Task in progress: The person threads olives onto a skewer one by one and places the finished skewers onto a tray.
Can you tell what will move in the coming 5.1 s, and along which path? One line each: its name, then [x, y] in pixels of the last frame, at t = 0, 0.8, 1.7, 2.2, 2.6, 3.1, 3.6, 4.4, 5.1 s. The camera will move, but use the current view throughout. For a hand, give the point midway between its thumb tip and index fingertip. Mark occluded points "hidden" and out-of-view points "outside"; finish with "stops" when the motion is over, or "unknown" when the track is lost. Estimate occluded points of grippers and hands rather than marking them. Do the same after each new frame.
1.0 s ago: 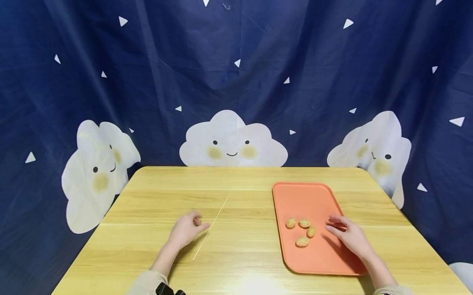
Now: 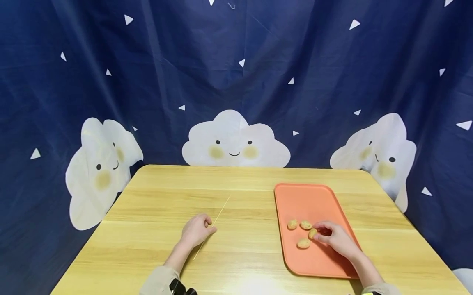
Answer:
thin wooden skewer: [212, 226] [215, 223] [217, 223] [215, 216] [219, 211] [226, 212] [235, 212] [243, 214] [246, 212]
yellow olive: [313, 234] [310, 234] [311, 235] [316, 232] [320, 223] [315, 215] [300, 210] [288, 205] [288, 205]
left hand: [212, 228] [207, 228] [210, 226] [207, 221] [208, 216] [213, 217] [219, 217] [224, 219] [226, 217]
right hand: [312, 233] [310, 235] [311, 236] [316, 234] [319, 226] [314, 216] [300, 211] [287, 205] [289, 206]

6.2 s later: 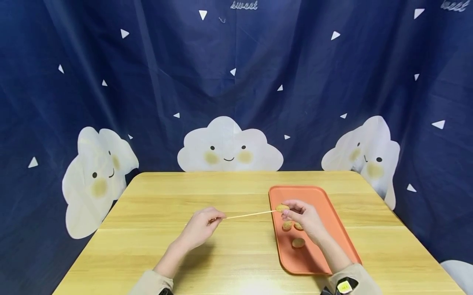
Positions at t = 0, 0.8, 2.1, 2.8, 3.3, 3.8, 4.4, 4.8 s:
thin wooden skewer: [242, 216] [243, 216] [244, 218] [242, 217] [246, 213] [248, 212] [252, 211] [255, 211]

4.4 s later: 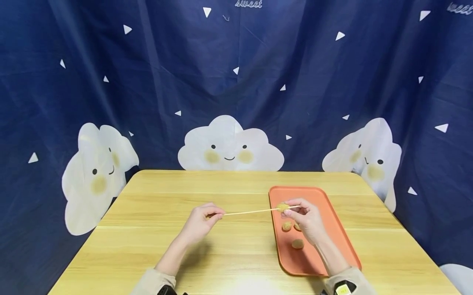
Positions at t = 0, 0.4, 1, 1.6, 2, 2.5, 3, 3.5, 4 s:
yellow olive: [283, 208] [280, 207] [275, 209] [267, 211] [262, 212] [257, 212] [255, 214] stops
left hand: [223, 216] [225, 216] [229, 216] [229, 217] [230, 217] [230, 217] [232, 219] stops
right hand: [285, 209] [281, 208] [276, 210] [269, 212] [264, 213] [259, 215] stops

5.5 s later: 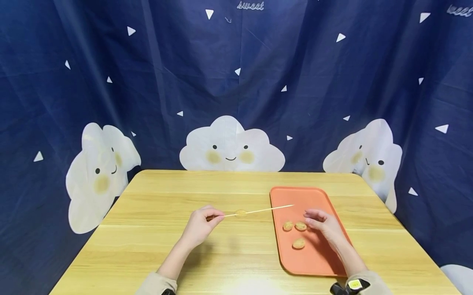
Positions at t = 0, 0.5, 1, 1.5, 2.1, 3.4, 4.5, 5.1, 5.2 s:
yellow olive: [301, 226] [301, 226] [301, 226] [301, 225] [303, 223] [298, 213] [293, 213] stops
right hand: [305, 217] [303, 222] [299, 226] [300, 225] [301, 222] [296, 212] [293, 213] [289, 215] [288, 215]

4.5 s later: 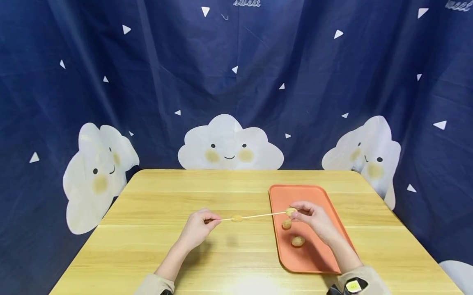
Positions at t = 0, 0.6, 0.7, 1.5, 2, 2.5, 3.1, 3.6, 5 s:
yellow olive: [237, 218] [236, 219] [237, 219] [238, 218] [242, 219] [243, 219] stops
yellow olive: [291, 211] [289, 213] [288, 213] [285, 214] [283, 215] [277, 215] [275, 215] [274, 215] [265, 217]
left hand: [219, 223] [219, 223] [219, 223] [220, 223] [224, 223] [226, 223] stops
right hand: [291, 211] [287, 214] [287, 213] [284, 214] [281, 216] [275, 217] [274, 217] [273, 216] [265, 218]

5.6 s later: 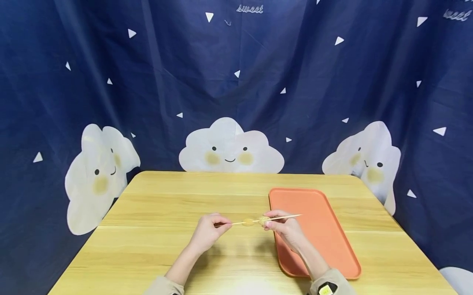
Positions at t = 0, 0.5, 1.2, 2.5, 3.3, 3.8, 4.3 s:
thin wooden skewer: [257, 220] [258, 222] [252, 218] [248, 220] [249, 220] [246, 219] [243, 217]
yellow olive: [248, 222] [249, 223] [244, 219] [241, 221] [242, 222] [239, 222] [236, 219]
yellow olive: [265, 220] [264, 222] [258, 218] [255, 218] [256, 219] [253, 219] [249, 217]
yellow olive: [297, 246] [297, 246] [297, 246] [297, 246] [297, 244] [299, 238] [299, 230]
left hand: [230, 227] [231, 228] [226, 224] [223, 226] [224, 226] [222, 226] [218, 225]
right hand: [264, 222] [264, 223] [272, 218] [299, 238] [296, 244] [297, 238] [297, 230]

